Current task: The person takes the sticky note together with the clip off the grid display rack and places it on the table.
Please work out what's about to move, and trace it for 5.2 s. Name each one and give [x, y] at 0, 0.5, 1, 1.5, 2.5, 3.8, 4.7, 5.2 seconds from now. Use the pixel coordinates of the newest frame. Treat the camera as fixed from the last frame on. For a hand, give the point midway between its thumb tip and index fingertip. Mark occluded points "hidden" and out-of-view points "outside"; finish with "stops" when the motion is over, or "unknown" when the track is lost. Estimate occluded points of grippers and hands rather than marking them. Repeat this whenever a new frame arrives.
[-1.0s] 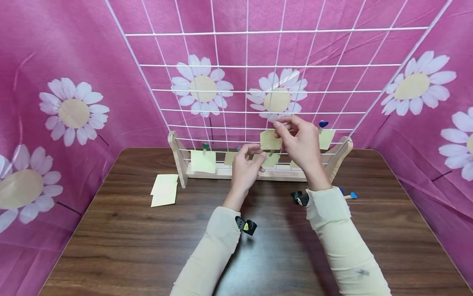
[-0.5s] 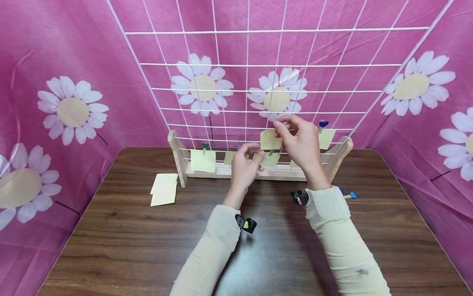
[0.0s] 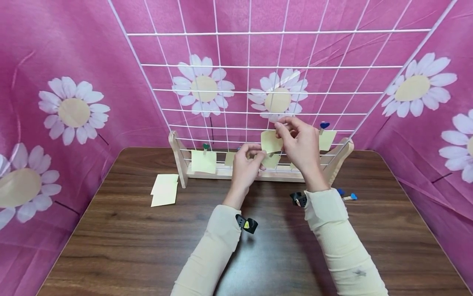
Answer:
yellow sticky note: [271, 141] [272, 143] [270, 145] [268, 148] [244, 147] [210, 159] [201, 167] [200, 176]
wooden clip with blue heart: [279, 132] [279, 132] [279, 129] [279, 129] [286, 133] [309, 150] [337, 171] [347, 182]
left hand: [269, 150] [270, 149] [269, 151] [263, 154] [235, 157] [202, 168] [193, 177] [191, 185]
right hand: [282, 122] [284, 122] [285, 120] [287, 118] [295, 126] [323, 143] [351, 165] [361, 178]

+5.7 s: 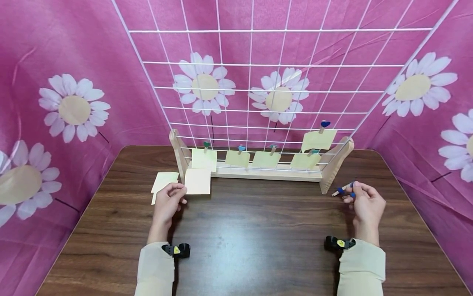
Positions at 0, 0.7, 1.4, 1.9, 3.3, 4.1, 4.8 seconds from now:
left hand: [188, 190] [187, 194] [185, 192] [191, 186] [249, 176] [270, 164] [290, 152]

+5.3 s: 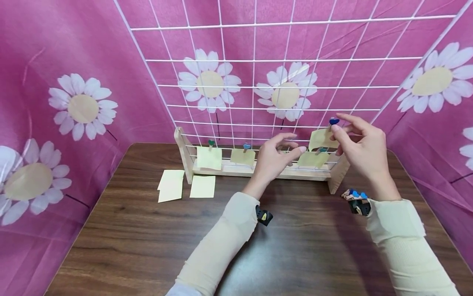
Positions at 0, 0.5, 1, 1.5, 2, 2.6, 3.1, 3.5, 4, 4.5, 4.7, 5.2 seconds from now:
yellow sticky note: [323, 139] [323, 139] [323, 139] [324, 138] [324, 139] [318, 140] [309, 146] [291, 154] [266, 168] [252, 169] [247, 173] [235, 180]
wooden clip with dark blue heart: [333, 123] [333, 123] [333, 124] [332, 125] [332, 125] [329, 125] [330, 126] [332, 125] [336, 136] [337, 146] [340, 151] [348, 164]
left hand: [308, 142] [317, 139] [323, 139] [324, 137] [322, 135] [313, 134] [298, 141] [281, 149] [257, 162] [244, 164] [238, 167] [226, 173]
right hand: [341, 120] [338, 120] [338, 121] [338, 121] [339, 120] [337, 119] [340, 116] [342, 117] [346, 131] [349, 141] [352, 146] [359, 158]

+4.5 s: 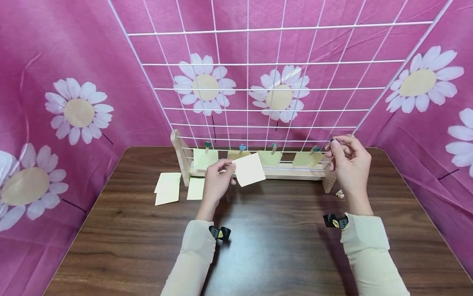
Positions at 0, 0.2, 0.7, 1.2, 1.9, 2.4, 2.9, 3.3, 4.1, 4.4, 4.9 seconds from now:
yellow sticky note: [248, 169] [244, 173] [231, 180] [226, 184] [224, 188] stops
wooden clip with dark blue heart: [329, 146] [332, 150] [340, 163] [341, 174] [343, 185] [342, 188] [339, 192] stops
left hand: [240, 164] [234, 168] [222, 174] [218, 179] [216, 183] [215, 184] [213, 186] [213, 186] [212, 184] [209, 180] [206, 175]
right hand: [340, 140] [344, 145] [351, 157] [353, 170] [357, 180] [353, 184] [349, 187] [350, 187] [349, 183] [347, 175] [329, 167]

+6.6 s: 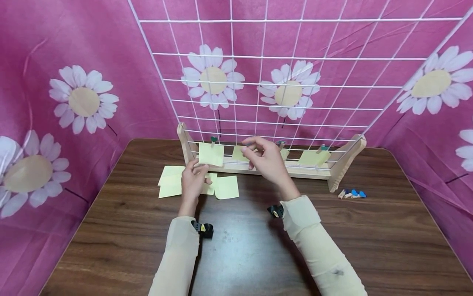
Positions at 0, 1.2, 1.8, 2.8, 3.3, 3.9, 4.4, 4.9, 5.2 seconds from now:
yellow sticky note: [211, 154] [211, 154] [211, 154] [208, 154] [208, 155] [210, 158] [216, 162] [220, 165] [224, 169]
wooden clip with green heart: [214, 141] [214, 141] [213, 143] [213, 143] [215, 143] [215, 144] [225, 148] [241, 153] [252, 157]
left hand: [205, 162] [207, 156] [207, 155] [208, 159] [206, 162] [206, 165] [209, 167] [213, 169] [215, 172]
right hand: [246, 146] [215, 140] [215, 140] [215, 141] [218, 139] [222, 142] [231, 146] [248, 151] [258, 156]

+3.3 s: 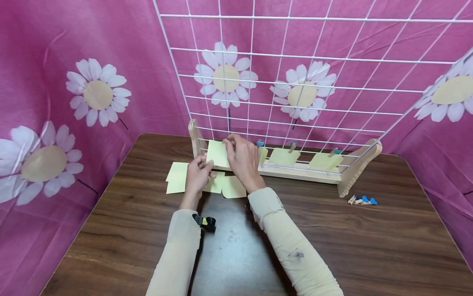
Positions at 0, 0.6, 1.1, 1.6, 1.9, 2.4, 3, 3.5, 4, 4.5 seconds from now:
yellow sticky note: [217, 154] [220, 157] [225, 161] [230, 164] [233, 168] [237, 171] [240, 176] [244, 182] [249, 185] [251, 187]
wooden clip with green heart: [225, 141] [226, 143] [235, 147] [252, 153] [263, 158] [282, 162] [303, 165] [320, 171] [339, 174] [358, 179]
left hand: [216, 161] [215, 164] [219, 166] [222, 168] [224, 171] [228, 174] [231, 176] [235, 178] [241, 179] [243, 180]
right hand: [230, 138] [234, 141] [243, 146] [259, 152] [270, 157] [290, 162] [313, 165] [332, 169] [352, 174] [374, 182]

